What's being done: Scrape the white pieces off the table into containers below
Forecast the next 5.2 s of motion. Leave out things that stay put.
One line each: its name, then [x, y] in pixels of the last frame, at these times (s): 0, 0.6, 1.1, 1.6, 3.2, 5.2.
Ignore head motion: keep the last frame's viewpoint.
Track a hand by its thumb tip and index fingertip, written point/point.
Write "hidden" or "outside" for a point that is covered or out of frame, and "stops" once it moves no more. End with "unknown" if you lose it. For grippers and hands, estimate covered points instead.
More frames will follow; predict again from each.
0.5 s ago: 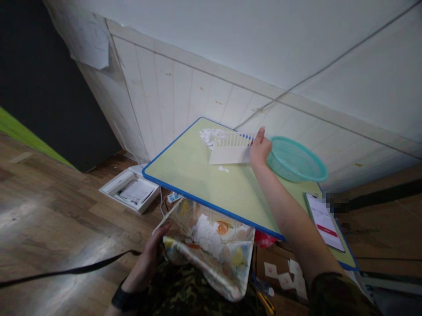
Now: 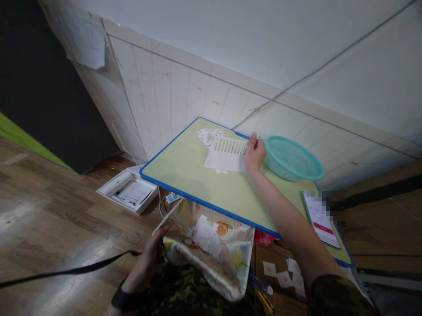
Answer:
white slotted plastic scraper: [228, 155] [233, 164] [234, 184] [236, 192] [232, 142] [242, 159]
small cluster of white paper scraps: [222, 171] [220, 175] [220, 198] [218, 210] hidden hidden
left hand: [167, 225]/[174, 223] [166, 225]/[171, 226] [165, 229]/[167, 228] [165, 227]/[168, 229] [167, 227]/[170, 225] unknown
right hand: [255, 136]/[250, 146] [247, 162]/[255, 159] [251, 186]/[252, 177] [255, 196]/[257, 187] [245, 144]/[246, 136] [260, 152]/[257, 144]

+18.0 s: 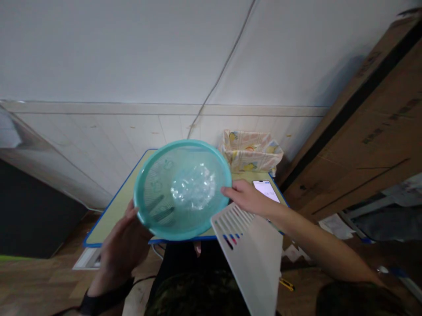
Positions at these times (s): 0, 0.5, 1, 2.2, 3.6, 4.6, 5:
white slotted plastic scraper: [251, 255] [213, 221] [198, 172] [177, 176] [175, 190] [195, 197] [193, 210]
teal plastic colander: [183, 190] [175, 253] [166, 315] [188, 281] [191, 277] [179, 277] [176, 277]
right hand: [221, 189]/[227, 201] [206, 176]/[220, 191] [201, 156]/[211, 159] [184, 178]/[184, 175] [182, 187]/[182, 184] [199, 190]/[201, 185] [198, 203]/[200, 198]

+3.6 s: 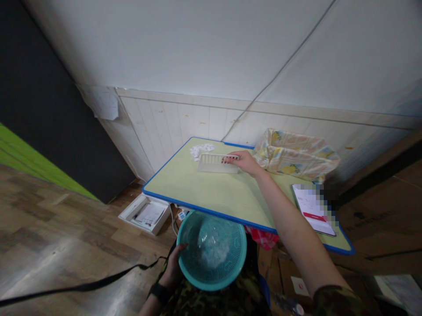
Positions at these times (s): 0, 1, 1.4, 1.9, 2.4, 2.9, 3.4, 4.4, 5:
white slotted plastic scraper: [218, 163] [231, 176] [229, 186] [224, 191] [226, 186] [226, 172] [226, 178] [223, 186] [219, 185]
teal plastic colander: [212, 248] [205, 240] [203, 238] [203, 238] [202, 237] [200, 236] [198, 236] stops
left hand: [189, 244]/[190, 246] [180, 233]/[184, 228] [178, 232]/[184, 226] [177, 232]/[181, 228] [176, 232]/[181, 230] [172, 228]/[177, 227] [171, 229]/[179, 225] [169, 228]/[175, 223] [168, 227]/[174, 222]
right hand: [225, 161]/[224, 161] [238, 170]/[239, 169] [235, 180]/[236, 179] [232, 184]/[232, 182] [235, 180]/[233, 178] [233, 164]/[236, 166] [231, 169]/[233, 170] [227, 176]/[230, 177] [223, 176]/[226, 177]

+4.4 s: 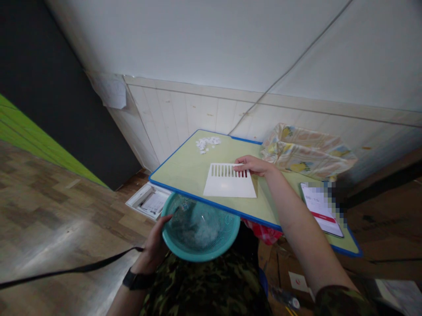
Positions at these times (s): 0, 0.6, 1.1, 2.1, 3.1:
white slotted plastic scraper: [229, 180] [225, 179] [227, 180] [224, 176] [219, 183]
right hand: [235, 170]/[237, 171] [231, 169]/[233, 171] [233, 171]/[235, 172] [230, 168]/[231, 169] [226, 172]/[227, 173]

